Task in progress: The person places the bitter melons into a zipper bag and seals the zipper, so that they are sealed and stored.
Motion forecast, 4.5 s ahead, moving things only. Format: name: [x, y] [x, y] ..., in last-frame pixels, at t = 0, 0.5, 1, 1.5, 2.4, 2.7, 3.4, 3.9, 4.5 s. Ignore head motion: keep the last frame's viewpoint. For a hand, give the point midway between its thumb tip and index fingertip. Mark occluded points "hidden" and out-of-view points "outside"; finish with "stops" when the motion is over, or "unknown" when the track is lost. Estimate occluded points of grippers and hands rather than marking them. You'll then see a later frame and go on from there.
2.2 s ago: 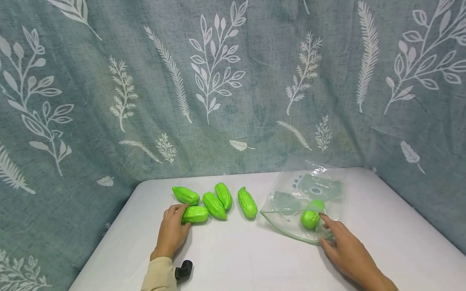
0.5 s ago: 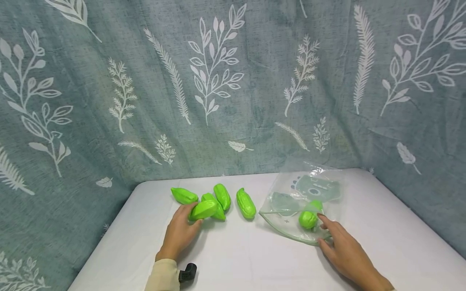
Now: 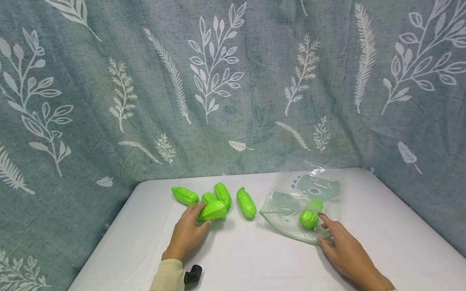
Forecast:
green bitter melon: [213, 211] [221, 213] [228, 214] [233, 215] [246, 216] [252, 218] [267, 221] [270, 220] [278, 225]
left hand: [215, 210] [223, 212] [229, 213] [234, 215] [248, 213] [254, 214] [266, 217] [272, 217] [280, 220]

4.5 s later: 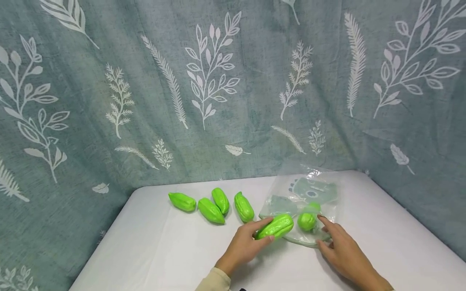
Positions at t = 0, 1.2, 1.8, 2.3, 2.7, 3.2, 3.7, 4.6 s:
green bitter melon: [276, 227] [280, 228] [283, 230] [283, 230] [283, 229] [285, 228] stops
left hand: [277, 223] [280, 227] [283, 228] [281, 230] [284, 229] [285, 230] [285, 228] [291, 247]

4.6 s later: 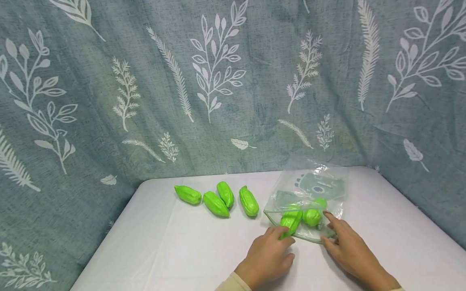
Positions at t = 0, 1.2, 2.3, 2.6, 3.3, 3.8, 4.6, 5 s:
green bitter melon: [291, 221] [294, 214] [294, 210] stops
left hand: [295, 243] [304, 243] [305, 242] [307, 239] [298, 233] [281, 222] [245, 200] [227, 199]

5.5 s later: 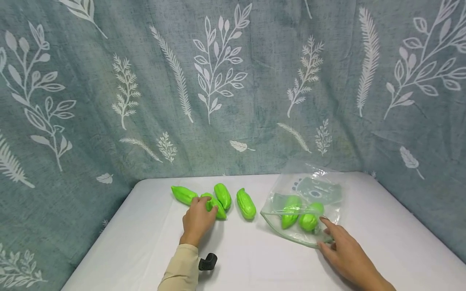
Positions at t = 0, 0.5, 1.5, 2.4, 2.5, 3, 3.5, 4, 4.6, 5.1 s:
green bitter melon: [213, 206] [215, 206] [213, 204] [212, 203] [212, 202] [210, 203] [206, 200] [215, 198] [228, 201] [234, 204]
left hand: [220, 200] [223, 201] [223, 202] [221, 204] [221, 204] [218, 204] [214, 201] [219, 197] [229, 200] [234, 204]

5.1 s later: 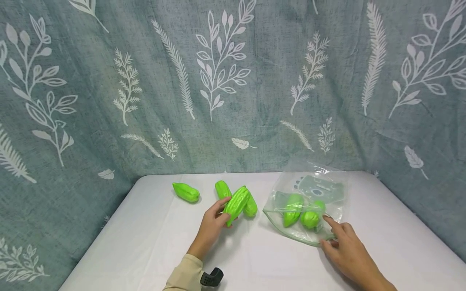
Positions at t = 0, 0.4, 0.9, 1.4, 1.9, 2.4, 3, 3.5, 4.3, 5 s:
green bitter melon: [237, 204] [242, 205] [254, 212] [263, 220] [270, 228] [274, 231] [277, 234] [279, 234] [281, 229] [286, 227]
left hand: [236, 203] [239, 205] [252, 212] [261, 220] [267, 228] [272, 233] [276, 234] [279, 234] [284, 232] [290, 229]

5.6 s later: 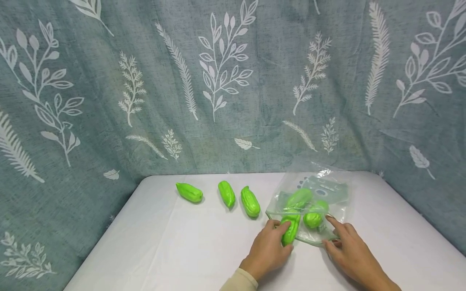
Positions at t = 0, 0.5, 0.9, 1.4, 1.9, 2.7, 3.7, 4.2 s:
green bitter melon: [289, 227] [290, 226] [290, 225] [290, 222] [291, 221] [295, 216] [298, 212] [298, 211]
left hand: [294, 230] [291, 229] [292, 229] [295, 232] [299, 239] [305, 239] [309, 238] [309, 238]

